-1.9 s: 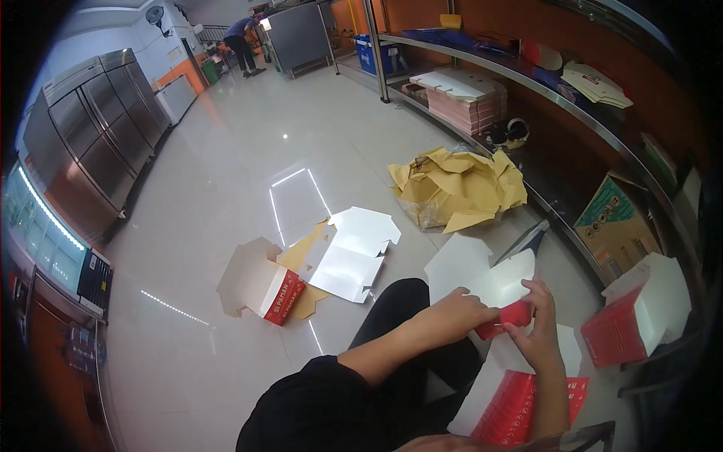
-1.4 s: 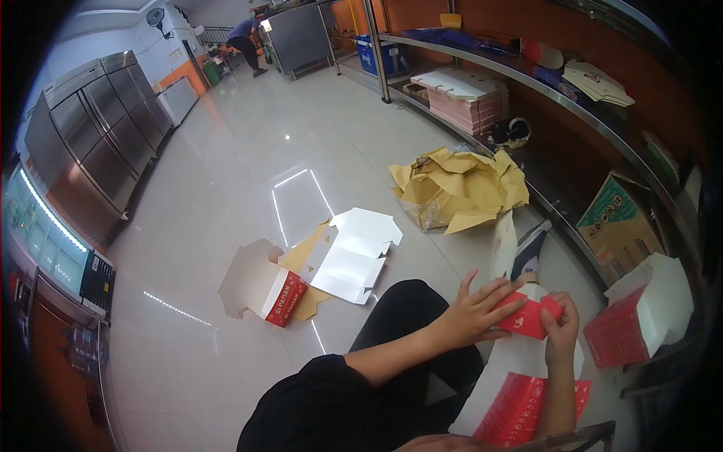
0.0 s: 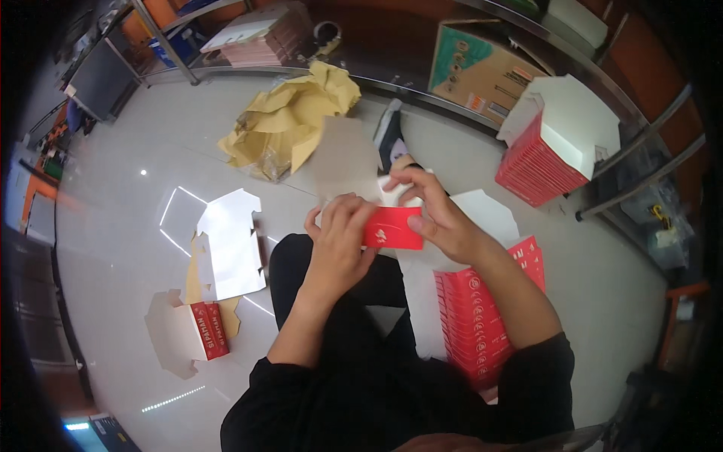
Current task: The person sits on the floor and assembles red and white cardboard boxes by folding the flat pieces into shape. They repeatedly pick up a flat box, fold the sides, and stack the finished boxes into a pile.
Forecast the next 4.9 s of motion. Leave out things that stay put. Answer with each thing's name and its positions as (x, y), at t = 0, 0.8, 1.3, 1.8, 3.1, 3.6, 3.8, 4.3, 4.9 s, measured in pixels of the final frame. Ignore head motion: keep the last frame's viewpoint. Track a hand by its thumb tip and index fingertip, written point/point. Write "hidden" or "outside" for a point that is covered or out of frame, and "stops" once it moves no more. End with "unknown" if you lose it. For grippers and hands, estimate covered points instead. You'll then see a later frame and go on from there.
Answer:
red and white cardboard box: (382, 215) (462, 219) (462, 217) (473, 214) (457, 218) (475, 227) (467, 233) (462, 231) (429, 254)
stack of nested red boxes: (480, 311) (486, 315) (483, 316) (484, 307) (473, 306) (488, 307) (485, 314) (501, 296) (471, 309)
left hand: (373, 242)/(373, 206) (428, 267)/(433, 247) (439, 264)/(447, 241) (445, 239)/(461, 209) (489, 236)/(492, 227) (427, 233)/(441, 249) (415, 245)/(426, 272) (397, 226)/(399, 219) (254, 251)/(254, 254)
right hand: (411, 215)/(398, 176) (529, 239)/(519, 230) (520, 239)/(513, 232) (515, 237)/(508, 225) (505, 218)/(490, 223) (519, 216)/(506, 220) (516, 221)/(508, 233) (526, 197)/(523, 205) (414, 193)/(409, 193)

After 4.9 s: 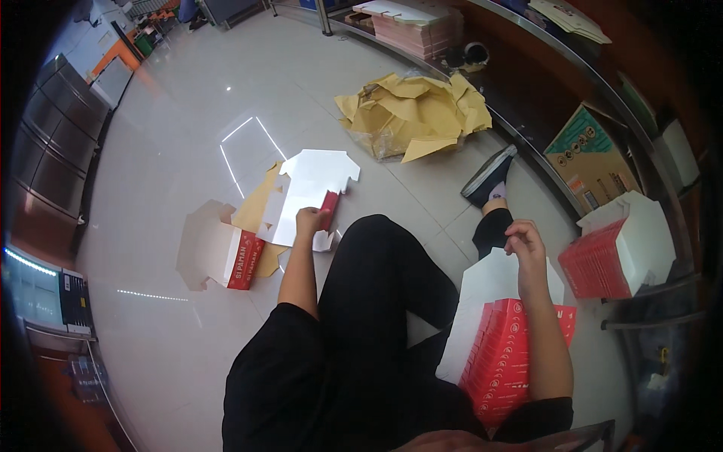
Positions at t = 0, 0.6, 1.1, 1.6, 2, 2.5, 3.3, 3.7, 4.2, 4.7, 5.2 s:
red and white cardboard box: (313, 198) (356, 151) (493, 224) (486, 219) (475, 206) (492, 202) (506, 256) (515, 252) (519, 222) (509, 201) (491, 229)
left hand: (325, 211)/(322, 214) (354, 172)/(346, 155) (460, 218)/(475, 207) (474, 238)/(487, 223) (469, 221)/(481, 216) (488, 242)/(491, 225) (485, 271)/(491, 230) (481, 276)/(488, 227) (460, 221)/(454, 176) (450, 213)/(455, 207) (481, 227)/(483, 215)
right hand: (515, 238)/(511, 236) (484, 259)/(485, 237) (518, 277)/(519, 267) (512, 274)/(510, 253) (492, 269)/(495, 244) (518, 271)/(528, 226) (501, 242)/(509, 233) (505, 240)/(512, 235) (524, 236)/(527, 224) (565, 229)/(551, 217) (479, 282)/(512, 231)

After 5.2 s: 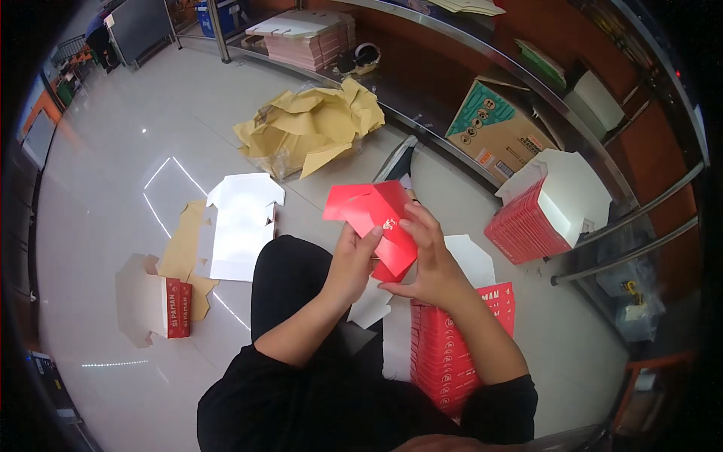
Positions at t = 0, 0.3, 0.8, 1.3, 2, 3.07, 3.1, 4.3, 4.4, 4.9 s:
red and white cardboard box: (375, 226) (375, 229) (397, 246) (355, 258) (390, 249) (386, 258) (386, 258) (381, 248) (385, 244) (388, 244)
left hand: (374, 225)/(377, 212) (356, 202)/(367, 198) (380, 210)/(373, 192) (327, 227)/(291, 245) (343, 209)/(334, 174) (370, 243)/(366, 211) (372, 248)/(367, 214) (369, 278)/(392, 253) (371, 272)/(388, 249) (377, 271)/(389, 230)
right hand: (389, 279)/(405, 222) (409, 270)/(427, 224) (467, 220)/(455, 209) (420, 261)/(425, 239) (433, 256)/(432, 223) (426, 314)/(417, 276) (428, 314)/(419, 275) (400, 269)/(402, 239) (399, 270)/(403, 247) (418, 256)/(420, 242)

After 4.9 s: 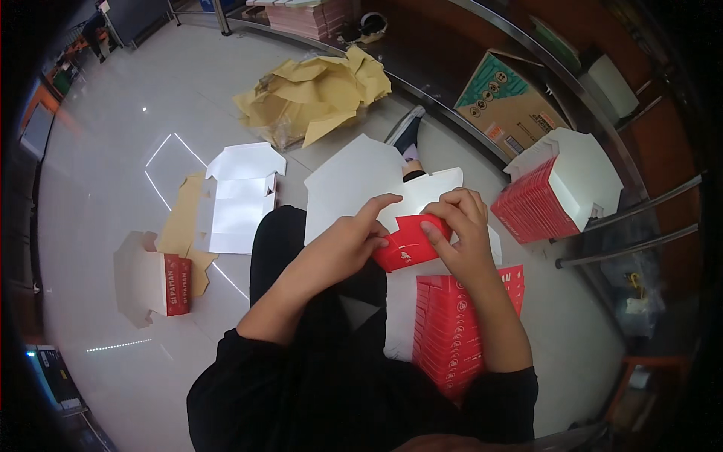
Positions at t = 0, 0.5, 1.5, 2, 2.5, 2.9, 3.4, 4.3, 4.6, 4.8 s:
red and white cardboard box: (395, 215) (403, 196) (435, 228) (439, 236) (433, 229) (436, 239) (421, 229) (419, 240) (414, 243) (412, 243)
stack of nested red boxes: (450, 328) (450, 328) (464, 326) (467, 322) (468, 314) (452, 308) (464, 313) (469, 314) (454, 319) (450, 318)
left hand: (383, 244)/(396, 200) (396, 222)/(409, 204) (393, 254)/(412, 250) (432, 257)/(437, 254) (488, 247)/(500, 236) (481, 243)/(487, 235) (475, 247)/(486, 243) (479, 236)/(489, 231) (463, 243)/(466, 239) (461, 246)/(463, 243)
right hand: (426, 229)/(429, 214) (485, 210)/(486, 173) (513, 249)/(501, 251) (507, 248)/(503, 225) (508, 247)/(502, 249) (508, 251)/(501, 249) (503, 249)/(494, 257) (511, 250)/(497, 259) (497, 241)/(483, 255) (492, 237)/(479, 257)

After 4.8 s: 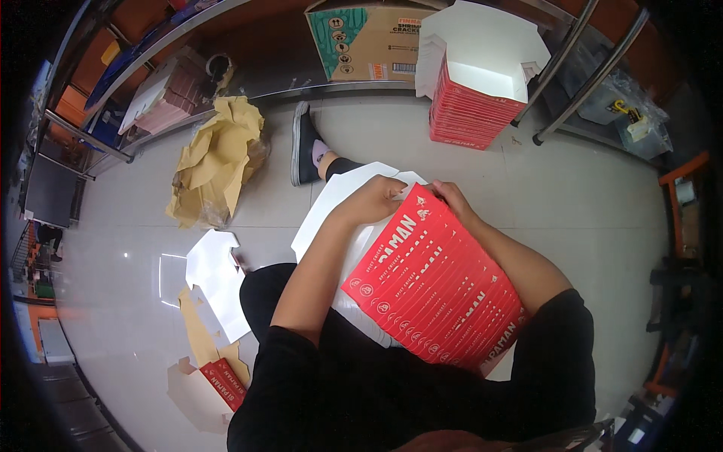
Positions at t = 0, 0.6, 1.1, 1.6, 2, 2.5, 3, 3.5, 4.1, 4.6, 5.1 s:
red and white cardboard box: (376, 226) (374, 232) (385, 226) (398, 231) (397, 229) (393, 217) stops
red and white cardboard box: (217, 285) (217, 285) (217, 285) (217, 285) (217, 285) (220, 291) (214, 283) (170, 266) (224, 259) (224, 258) (250, 211)
stack of nested red boxes: (435, 288) (435, 292) (431, 292) (429, 300) (422, 305) (414, 309) stops
left hand: (410, 207)/(412, 202) (418, 212)/(418, 207) (361, 206)/(377, 215) (358, 286)/(370, 285) (385, 297)/(382, 284) (255, 273)/(241, 275) (219, 285)/(227, 289) (166, 280)/(161, 268) (237, 256)/(243, 232) (265, 261)/(264, 231) (303, 272)/(274, 227)
right hand: (432, 179)/(434, 205) (430, 180)/(430, 206) (429, 183)/(423, 203) (445, 179)/(436, 207) (445, 199)/(442, 203) (328, 208)/(307, 201) (312, 250)/(296, 247) (301, 278)/(266, 259) (322, 266)/(293, 270) (312, 259)/(279, 243) (334, 179)/(313, 154)

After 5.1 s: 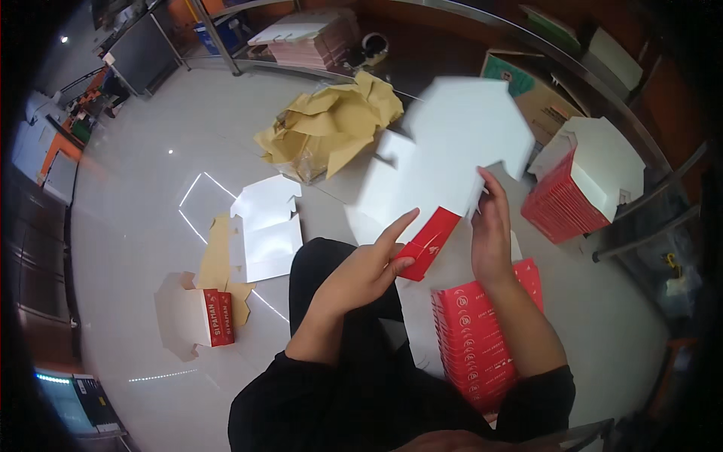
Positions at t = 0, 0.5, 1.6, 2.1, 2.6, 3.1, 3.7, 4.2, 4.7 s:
red and white cardboard box: (435, 186) (451, 224) (418, 197) (386, 191) (378, 202) (406, 193) (399, 195) (405, 188) (396, 197)
left hand: (408, 261)/(406, 209) (415, 261)/(418, 217) (358, 246)/(357, 217) (379, 217)/(376, 195) (352, 211)/(350, 187) (373, 222)/(370, 192) (383, 221)/(377, 190) (401, 229)/(394, 195) (416, 230)/(414, 209)
right hand: (488, 203)/(473, 173) (471, 203)/(470, 190) (499, 188)/(481, 183) (408, 268)/(413, 213) (439, 245)/(439, 221) (424, 292)/(427, 258) (441, 263)/(429, 242) (433, 252)/(423, 229) (427, 250)/(452, 208)

